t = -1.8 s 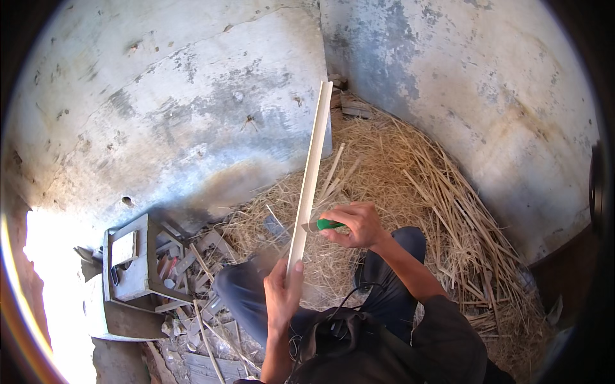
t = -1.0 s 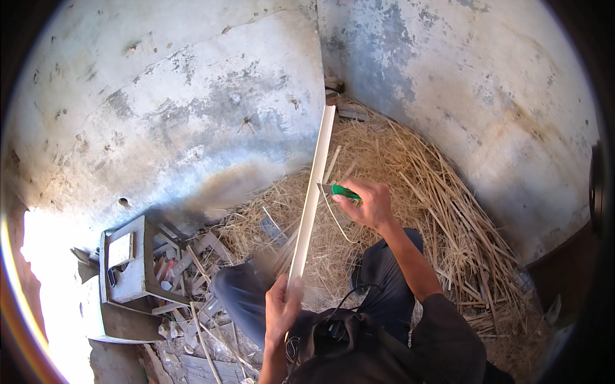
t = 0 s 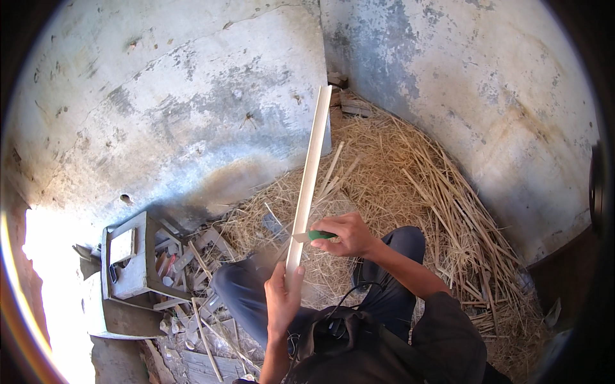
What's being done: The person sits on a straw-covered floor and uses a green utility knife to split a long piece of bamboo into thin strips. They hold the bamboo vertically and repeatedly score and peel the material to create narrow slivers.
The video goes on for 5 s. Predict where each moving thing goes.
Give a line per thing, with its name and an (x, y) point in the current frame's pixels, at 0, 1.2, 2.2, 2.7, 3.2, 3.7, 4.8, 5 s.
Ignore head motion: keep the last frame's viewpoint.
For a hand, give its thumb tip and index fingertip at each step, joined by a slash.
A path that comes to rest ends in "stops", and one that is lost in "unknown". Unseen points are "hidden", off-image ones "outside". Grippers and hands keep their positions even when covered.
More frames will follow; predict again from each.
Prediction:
long split bamboo piece: (308, 187) (304, 204) (321, 218) (326, 202) (326, 185) (323, 185) (311, 222) (319, 242)
green utility knife: (318, 235) (319, 231) (347, 203) (348, 205) (330, 243) (327, 244) (334, 225) (373, 179)
left hand: (301, 267)/(295, 277) (297, 281)/(304, 284) (300, 291)/(292, 299) (313, 263)/(304, 260) (312, 260)/(313, 264) (312, 259)/(315, 262) (304, 283)/(307, 290) (304, 299)/(307, 307)
right hand: (312, 245)/(315, 231) (315, 240)/(322, 227) (332, 212)/(326, 208) (327, 215)/(322, 212) (324, 253)/(325, 238) (320, 254)/(324, 238) (330, 234)/(335, 220) (362, 185)/(365, 181)

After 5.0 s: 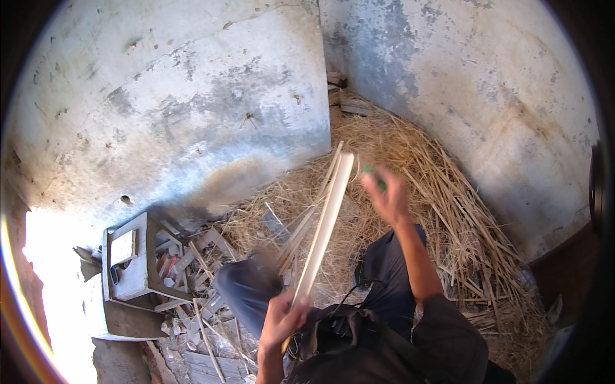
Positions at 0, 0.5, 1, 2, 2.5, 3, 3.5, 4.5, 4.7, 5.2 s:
long split bamboo piece: (321, 240) (312, 226) (316, 224) (296, 234) (314, 230) (320, 235) (318, 221) (315, 230) (311, 245) (300, 272)
green utility knife: (373, 177) (336, 221) (333, 226) (340, 202) (334, 226) (342, 225) (329, 247) (330, 245) (339, 219) (392, 149)
left hand: (307, 298)/(310, 306) (305, 284)/(309, 290) (310, 282)/(309, 290) (294, 283)/(293, 296) (306, 282)/(309, 287) (307, 286)/(310, 299) (307, 280)/(310, 293) (303, 285)/(307, 307) (300, 289)/(303, 311) (287, 311)/(292, 330)
right hand: (363, 183)/(365, 179) (330, 228)/(331, 216) (328, 236)/(332, 221) (333, 209)/(334, 200) (327, 236)/(331, 221) (333, 236)/(339, 223) (323, 258)/(330, 245) (325, 254)/(336, 236) (332, 227)/(340, 213) (384, 147)/(385, 148)

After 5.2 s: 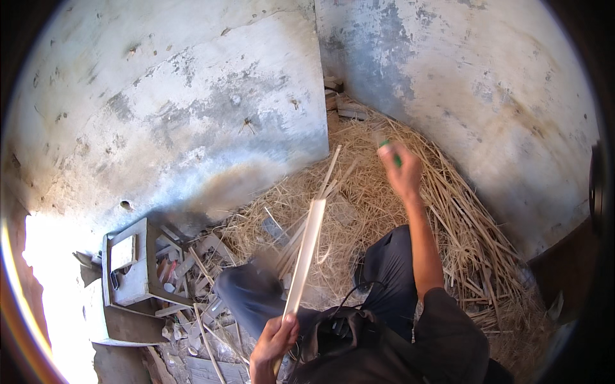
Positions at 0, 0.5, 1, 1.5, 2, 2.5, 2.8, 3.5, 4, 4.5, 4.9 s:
long split bamboo piece: (301, 274) (293, 251) (312, 253) (293, 263) (277, 233) (172, 271) (219, 236) (209, 211) (222, 156) (268, 136) (308, 135)
green utility knife: (390, 152) (342, 220) (347, 197) (380, 166) (364, 186) (350, 210) (350, 201) (346, 218) (341, 235) (331, 228) (323, 243)
left hand: (288, 313)/(293, 331) (286, 287)/(293, 306) (301, 295)/(302, 316) (288, 297)/(293, 316) (279, 267)/(287, 280) (120, 314)/(124, 288) (174, 253)/(186, 241) (200, 207)/(204, 181) (292, 228)/(294, 217) (285, 245)/(294, 245) (300, 251)/(307, 255)
right hand: (382, 150)/(384, 151) (334, 231)/(339, 218) (339, 206)/(341, 192) (371, 172)/(380, 171) (353, 190)/(349, 189) (339, 217)/(329, 202) (337, 203)/(343, 173) (334, 224)/(337, 221) (326, 241)/(322, 230) (326, 238)/(329, 222) (321, 252)/(323, 234)

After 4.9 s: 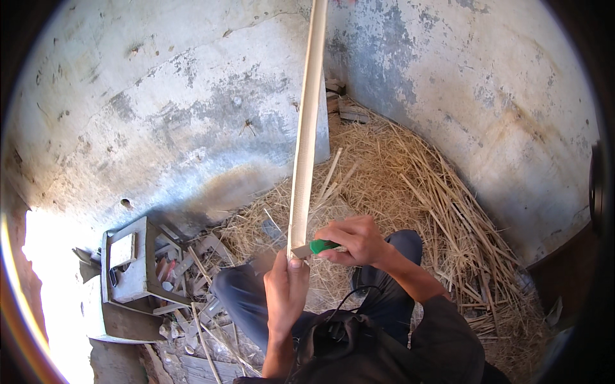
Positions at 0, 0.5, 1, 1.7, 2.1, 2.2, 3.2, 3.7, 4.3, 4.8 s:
long split bamboo piece: (306, 139) (306, 144) (336, 188) (320, 156) (318, 158) (317, 162) (323, 150) (318, 161) (310, 200) (322, 158)
green utility knife: (319, 247) (320, 241) (397, 151) (324, 247) (326, 246) (327, 244) (331, 252) (328, 251) (379, 174) (322, 253)
left hand: (296, 254)/(304, 258) (295, 258)/(303, 262) (306, 288)/(312, 295) (304, 267)/(302, 273) (303, 275)/(304, 283) (305, 278)/(308, 284) (309, 279)/(308, 283) (305, 283)/(309, 289) (298, 297)/(304, 307) (302, 275)/(303, 280)
right hand: (316, 256)/(319, 238) (316, 252)/(322, 234) (392, 150)/(387, 149) (320, 257)/(322, 241) (321, 258)/(323, 238) (326, 249)/(328, 229) (325, 264)/(323, 243) (323, 263)/(326, 241) (373, 177)/(367, 174) (315, 262)/(321, 248)

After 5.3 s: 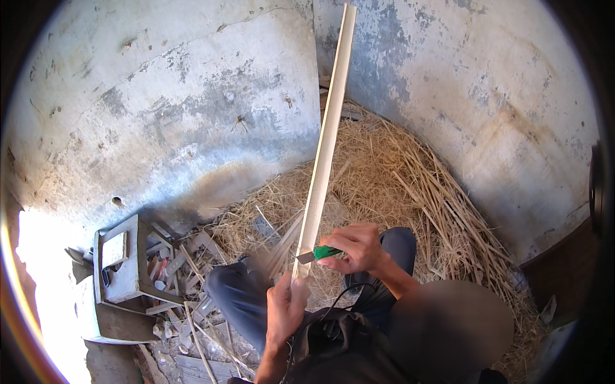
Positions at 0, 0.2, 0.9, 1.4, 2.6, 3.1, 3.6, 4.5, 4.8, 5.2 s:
long split bamboo piece: (324, 156) (325, 158) (320, 173) (314, 182) (320, 187) (324, 172) (315, 164) (313, 167) (315, 169) (316, 179)
green utility knife: (322, 252) (325, 251) (325, 244) (329, 231) (342, 217) (325, 244) (321, 253) (321, 251) (323, 248) (329, 238)
left hand: (300, 280)/(307, 282) (302, 282)/(311, 284) (294, 289)/(303, 293) (291, 294)/(299, 303) (311, 277)/(300, 273) (310, 270)/(304, 268) (315, 270)/(306, 264) (318, 267)/(307, 264) (316, 268)/(304, 270) (312, 275)/(301, 280)
right hand: (315, 264)/(326, 245) (318, 263)/(327, 243) (320, 252)/(329, 236) (327, 233)/(334, 218) (317, 227)/(316, 217) (317, 256)/(321, 237) (314, 266)/(321, 247) (316, 257)/(329, 245) (317, 256)/(331, 242) (323, 245)/(338, 234)

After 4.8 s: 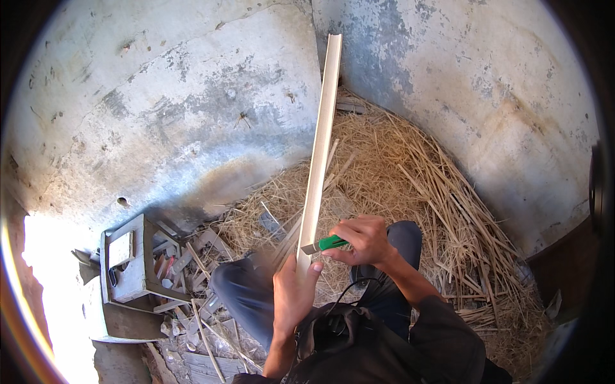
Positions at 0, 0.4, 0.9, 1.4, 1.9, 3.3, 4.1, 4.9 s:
long split bamboo piece: (318, 163) (319, 173) (313, 181) (301, 186) (325, 168) (290, 210) (309, 175) (315, 195)
green utility knife: (328, 243) (333, 233) (330, 236) (352, 209) (325, 243) (369, 179) (317, 253) (348, 198)
left hand: (320, 264)/(309, 265) (317, 270)/(306, 275) (311, 277)/(301, 286) (303, 279)/(297, 286) (311, 271)/(302, 278) (294, 302)/(294, 310) (306, 280)/(299, 290) (303, 291)/(304, 300)
right hand: (322, 251)/(335, 237) (327, 240)/(342, 228) (323, 246)/(337, 231) (344, 213)/(347, 208) (317, 254)/(325, 237) (362, 183)/(360, 181) (310, 266)/(320, 247) (336, 206)/(342, 202)

